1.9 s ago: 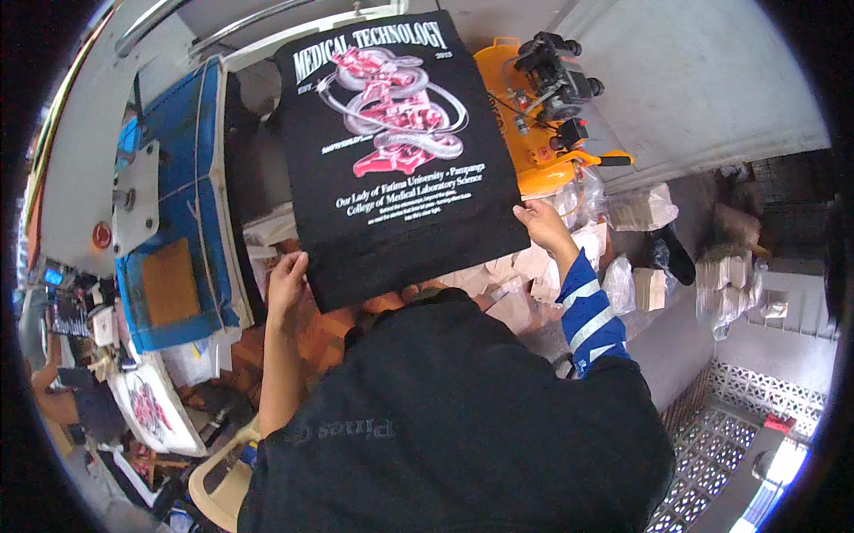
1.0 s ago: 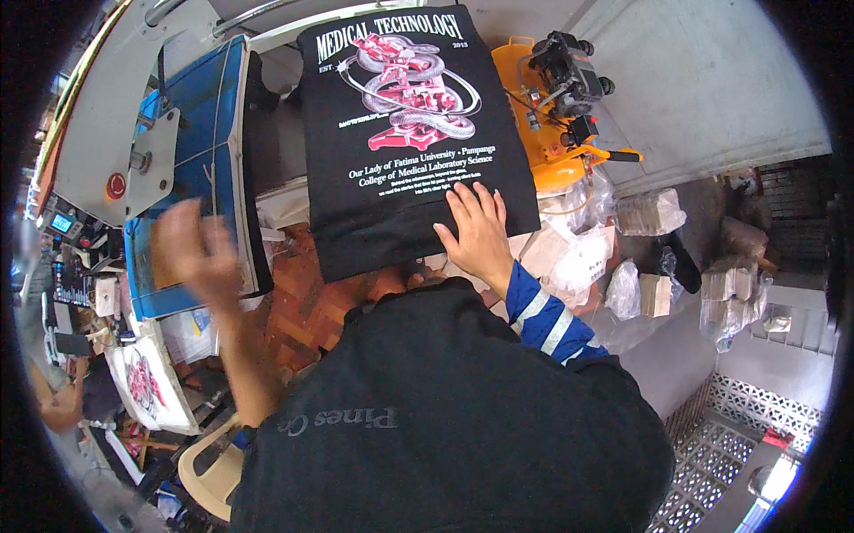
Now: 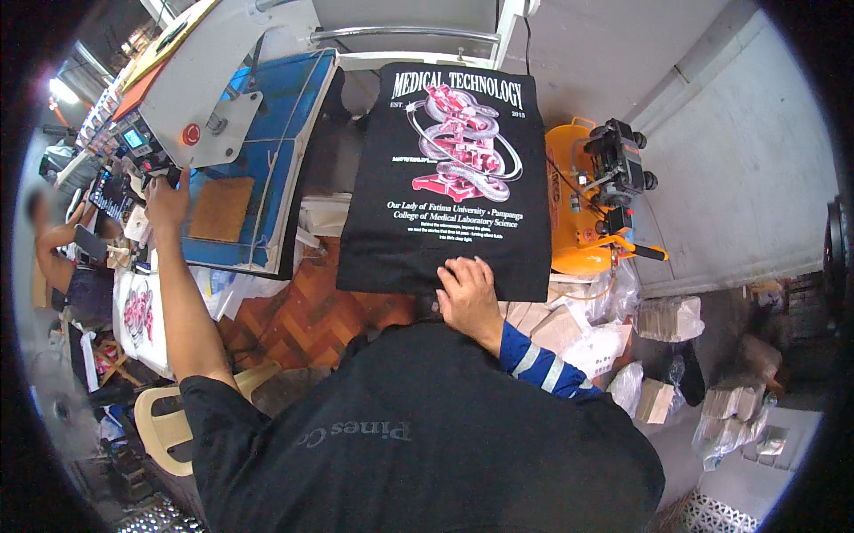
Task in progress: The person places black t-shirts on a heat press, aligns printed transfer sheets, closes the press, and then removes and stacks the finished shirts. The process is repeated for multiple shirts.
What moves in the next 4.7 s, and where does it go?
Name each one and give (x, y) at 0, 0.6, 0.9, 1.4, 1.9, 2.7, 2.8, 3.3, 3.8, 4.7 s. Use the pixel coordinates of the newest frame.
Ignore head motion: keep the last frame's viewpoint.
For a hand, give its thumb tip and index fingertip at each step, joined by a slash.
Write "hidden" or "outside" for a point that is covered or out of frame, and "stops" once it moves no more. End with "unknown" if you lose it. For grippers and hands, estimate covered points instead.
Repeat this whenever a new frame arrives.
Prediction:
blue and white sliding heat press head: (247, 153) (278, 151) (355, 142) (477, 135) (436, 150) (431, 130) stops
black t-shirt with large transfer film: hidden hidden (232, 171) (232, 171) (232, 170) (157, 212) (125, 264) hidden outside outside
left hand: (186, 169)/(166, 181) (252, 172)/(216, 171) (244, 232)/(219, 207) (191, 287)/(195, 284) (189, 247)/(194, 249) (130, 246)/(142, 233) (121, 307)/(129, 289) unknown
right hand: (441, 294)/(442, 273) (441, 240)/(441, 234) (353, 155)/(382, 107) (549, 104)/(594, 122) (466, 126)/(494, 122) (251, 151)/(249, 155) (169, 126)/(169, 131) (99, 474)/(103, 481) (238, 473)/(231, 460) (304, 344)/(313, 339)

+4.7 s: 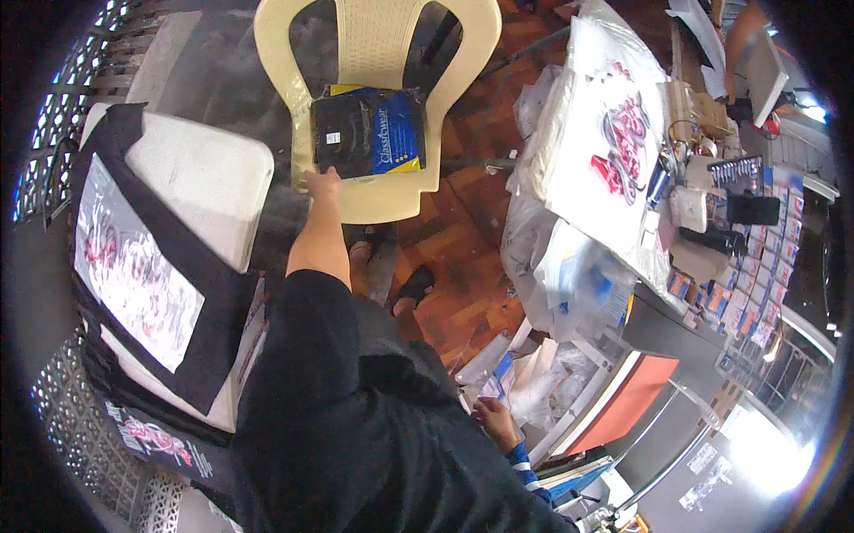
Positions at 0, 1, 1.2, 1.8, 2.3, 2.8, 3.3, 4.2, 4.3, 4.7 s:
plain black t-shirt: (367, 133) (523, 440) (521, 479) (541, 511) (596, 526) outside (576, 532) (575, 321) (573, 309) (520, 263)
clear and blue plastic shirt wrapper: (378, 133) (515, 434) (509, 470) (525, 496) (577, 506) (573, 529) (547, 516) (548, 352) (589, 310) (556, 273)
left hand: (332, 163)/(324, 167) (517, 387)/(518, 392) (522, 438)/(519, 435) (536, 481)/(536, 472) (593, 473)/(599, 459) (606, 509)/(611, 494) (553, 449)/(561, 440) (574, 293)/(581, 280) (556, 278)/(561, 264) (495, 254)/(484, 245)
right hand: (477, 401)/(476, 398) (522, 425)/(528, 416) (511, 458)/(517, 449) (519, 487)/(524, 479) (561, 509)/(566, 504) (558, 532)/(563, 527) outside (545, 361)/(540, 356) (577, 326)/(576, 324) (546, 263)/(553, 260)

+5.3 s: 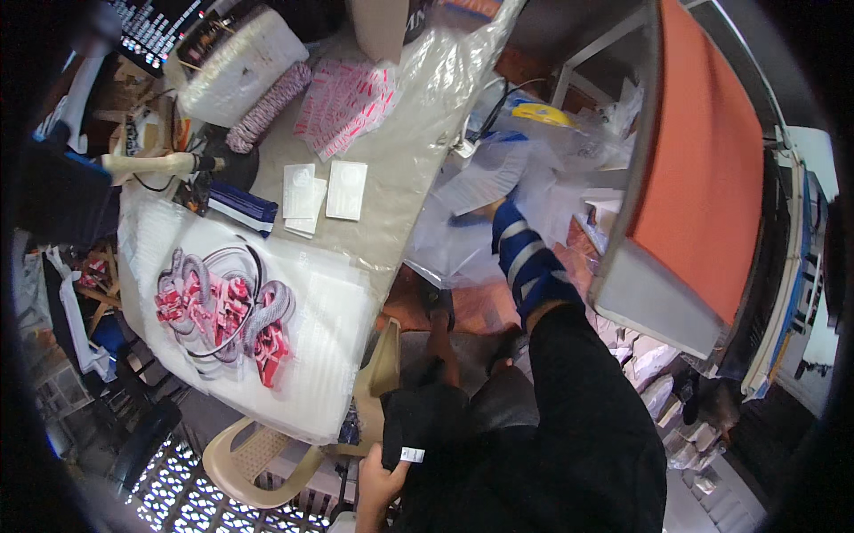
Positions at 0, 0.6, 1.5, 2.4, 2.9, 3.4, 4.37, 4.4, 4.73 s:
plain black t-shirt: (420, 420) (507, 497) (631, 487) (622, 437) (719, 422) (785, 384) (750, 197) (732, 183) (664, 164)
clear and blue plastic shirt wrapper: (483, 184) (597, 363) hidden hidden hidden hidden hidden hidden hidden
thin cardboard shirt insert: hidden (521, 471) (647, 461) hidden hidden hidden hidden hidden hidden
left hand: (410, 456)/(390, 448) (490, 501)/(489, 489) (615, 507)/(628, 495) (617, 442)/(629, 445) (681, 420)/(679, 411) (790, 299)/(819, 287) outside outside outside
right hand: (459, 196)/(457, 178) (538, 461)/(536, 457) (662, 458)/(662, 456) (623, 433)/(630, 424) (740, 421)/(746, 411) (790, 381)/(795, 384) (806, 195)/(803, 195) (792, 187)/(790, 186) (750, 134)/(748, 136)

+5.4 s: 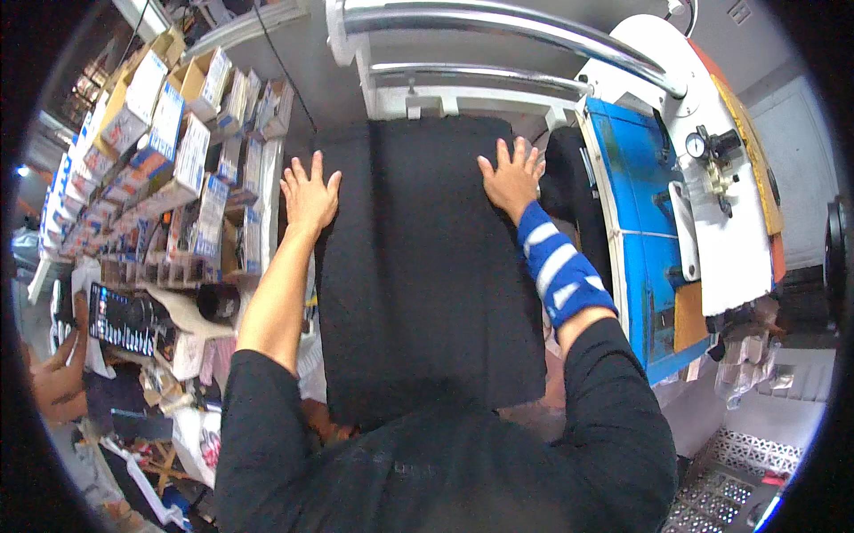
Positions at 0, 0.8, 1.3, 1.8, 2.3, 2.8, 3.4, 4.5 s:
left hand: (343, 179)/(324, 154) (313, 356)/(313, 353) (322, 357)/(327, 351) (313, 358)/(317, 351) (310, 357)/(317, 360) (318, 362)/(333, 364) (298, 180)/(296, 187) (305, 163)/(325, 168)
right hand: (475, 166)/(496, 144) (551, 327)/(546, 329) (553, 327)/(543, 328) (562, 325)/(550, 327) (553, 329)/(541, 334) (541, 323)/(526, 330) (534, 159)/(537, 162) (520, 148)/(502, 154)

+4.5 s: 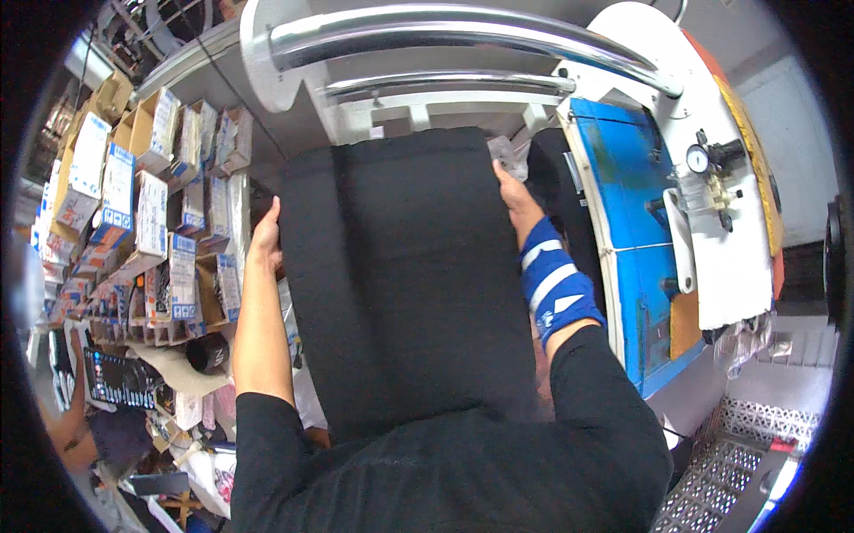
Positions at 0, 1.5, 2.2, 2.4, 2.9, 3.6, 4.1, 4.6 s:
plain black t-shirt: (403, 273) (403, 274) (408, 279) (408, 281) (411, 293) (412, 279) stops
small pink text transfer: hidden hidden hidden hidden hidden (230, 436) (225, 409) (212, 413)
left hand: (272, 197)/(293, 199) (259, 218)/(267, 209) (313, 376)/(320, 377) (320, 390)/(321, 386) (320, 414)/(324, 409) (404, 409)/(394, 389) (234, 406)/(231, 402) (220, 404)/(212, 404)
right hand: (499, 156)/(480, 163) (512, 172)/(514, 173) (537, 330)/(528, 337) (540, 336)/(532, 337) (544, 357)/(536, 354) (474, 379)/(478, 353) (485, 420)/(480, 417) (472, 415)/(470, 410)

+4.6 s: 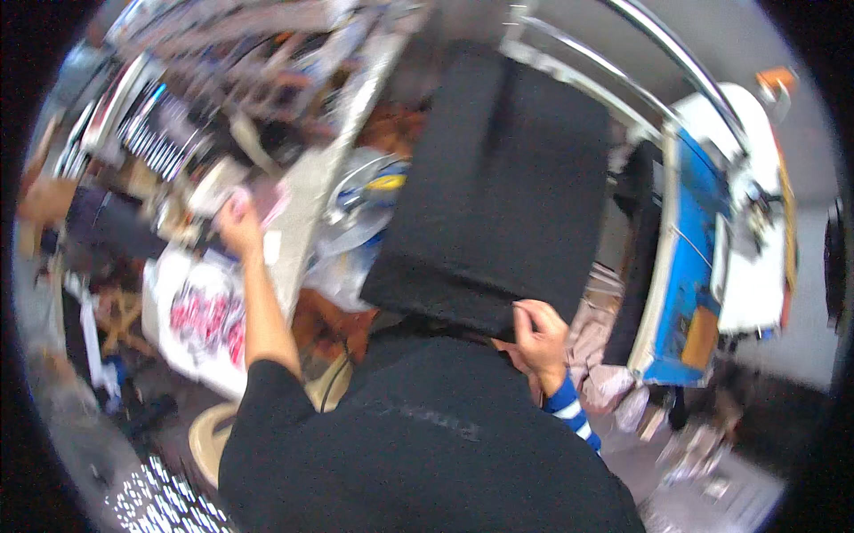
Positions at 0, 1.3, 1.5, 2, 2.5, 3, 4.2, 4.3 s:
small pink text transfer: (240, 203) (572, 148) (570, 144) (563, 139) (559, 138) stops
left hand: (253, 200)/(244, 198) (562, 106)/(568, 107) (565, 103)/(575, 99) (539, 132)/(547, 116) (530, 93)/(540, 88) (542, 145)/(549, 125) stops
right hand: (521, 310)/(521, 305) (594, 160)/(596, 161) (599, 152)/(608, 153) (557, 162)/(572, 149) (562, 161)/(579, 148) stops

